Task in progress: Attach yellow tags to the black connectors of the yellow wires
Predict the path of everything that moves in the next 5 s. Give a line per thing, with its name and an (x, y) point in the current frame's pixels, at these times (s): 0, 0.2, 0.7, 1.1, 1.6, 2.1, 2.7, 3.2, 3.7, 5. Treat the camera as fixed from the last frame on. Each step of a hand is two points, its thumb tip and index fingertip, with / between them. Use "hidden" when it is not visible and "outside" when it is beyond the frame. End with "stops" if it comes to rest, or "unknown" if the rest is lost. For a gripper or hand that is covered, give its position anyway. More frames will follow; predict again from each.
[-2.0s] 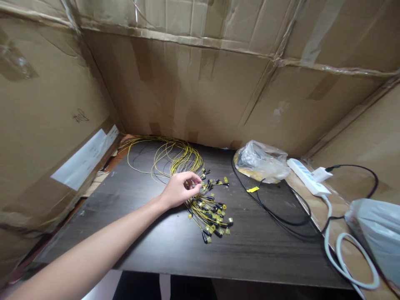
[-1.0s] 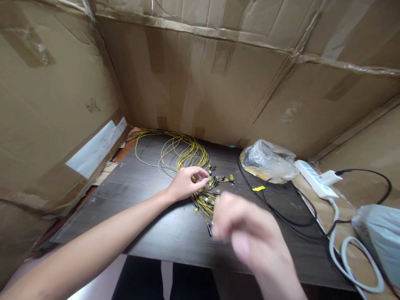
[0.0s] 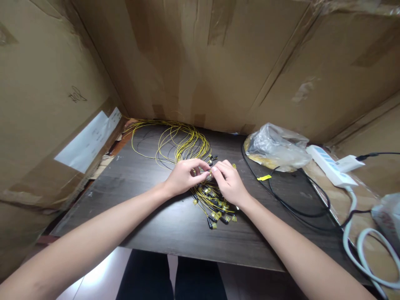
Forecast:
left hand: (209, 173)/(209, 171) (208, 172)/(210, 171) (208, 172)/(209, 170) (207, 173)/(208, 171) (209, 172)/(210, 171) (208, 173)/(209, 171) (209, 172)/(210, 171) (208, 171)/(209, 170) (208, 171)/(210, 170) (205, 172)/(209, 152)
right hand: (212, 167)/(215, 180) (211, 167)/(214, 180) (210, 170)/(210, 174) (210, 168)/(212, 179) (211, 168)/(212, 177) (210, 168)/(211, 177) (211, 166)/(213, 178) (210, 169)/(212, 178) (210, 168)/(212, 176) (208, 172)/(205, 162)

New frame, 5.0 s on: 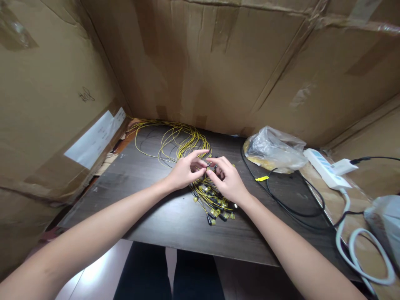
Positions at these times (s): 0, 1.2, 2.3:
yellow wire with black connector and yellow tag: (207, 165) (206, 164) (216, 174)
left hand: (205, 171)/(210, 152) (203, 169)/(210, 157) (211, 178)/(213, 174)
right hand: (208, 171)/(206, 161) (221, 163)/(215, 158) (229, 182)/(230, 188)

